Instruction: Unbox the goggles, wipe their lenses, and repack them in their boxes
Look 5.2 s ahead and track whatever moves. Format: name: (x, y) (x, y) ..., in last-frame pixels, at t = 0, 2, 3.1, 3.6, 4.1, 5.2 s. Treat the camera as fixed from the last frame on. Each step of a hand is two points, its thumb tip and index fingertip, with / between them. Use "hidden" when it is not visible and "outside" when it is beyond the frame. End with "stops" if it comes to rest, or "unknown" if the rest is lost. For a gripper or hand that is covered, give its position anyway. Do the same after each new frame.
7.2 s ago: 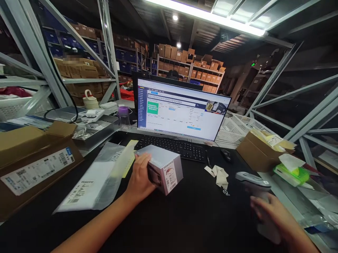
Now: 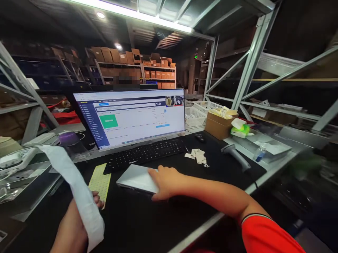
white goggles product box: (138, 180) (186, 184) hidden (192, 182) stops
right hand: (152, 204)/(148, 171) (205, 189)/(197, 187) unknown

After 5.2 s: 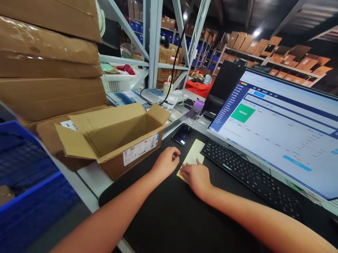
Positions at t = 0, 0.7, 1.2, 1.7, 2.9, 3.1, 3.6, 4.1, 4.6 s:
left hand: (175, 158)/(180, 156) (178, 157)/(180, 154) (183, 155)/(180, 152) (188, 158)/(185, 157) outside/(285, 233) outside/(285, 233) outside/(286, 234) outside/(285, 233) outside/(284, 233)

